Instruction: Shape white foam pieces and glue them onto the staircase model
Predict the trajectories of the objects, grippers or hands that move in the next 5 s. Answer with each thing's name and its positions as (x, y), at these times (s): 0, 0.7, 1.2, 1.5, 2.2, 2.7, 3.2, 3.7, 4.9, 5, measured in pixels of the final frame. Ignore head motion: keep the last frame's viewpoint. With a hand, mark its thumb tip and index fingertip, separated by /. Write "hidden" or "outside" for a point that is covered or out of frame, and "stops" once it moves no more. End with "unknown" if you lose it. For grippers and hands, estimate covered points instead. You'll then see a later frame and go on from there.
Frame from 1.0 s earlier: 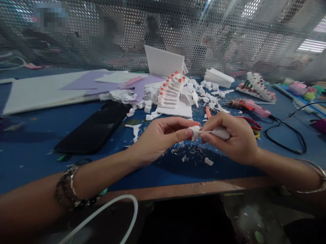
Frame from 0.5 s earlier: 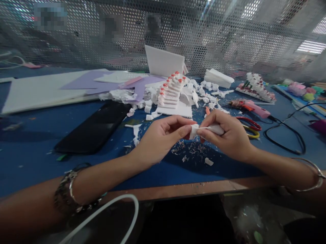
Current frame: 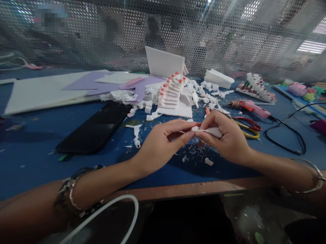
white craft knife: (212, 132) (213, 129) (213, 130) (215, 130) (213, 129) (213, 129) (209, 130) (210, 135) (205, 130) (205, 131)
left hand: (196, 134)/(201, 124) (196, 135)/(201, 126) (197, 136)/(197, 125) (198, 137)/(198, 128) (195, 129)/(199, 130) (197, 131)/(195, 127) (192, 133)/(196, 137) (196, 139)/(197, 146) (192, 126)/(194, 126) (192, 127)/(195, 128)
right hand: (196, 134)/(204, 132) (200, 134)/(203, 128) (200, 135)/(201, 131) (201, 136)/(203, 132) (200, 132)/(202, 128) (199, 134)/(196, 128) (197, 132)/(194, 129) (197, 135)/(196, 132) (202, 135)/(193, 126) (204, 135)/(194, 127)

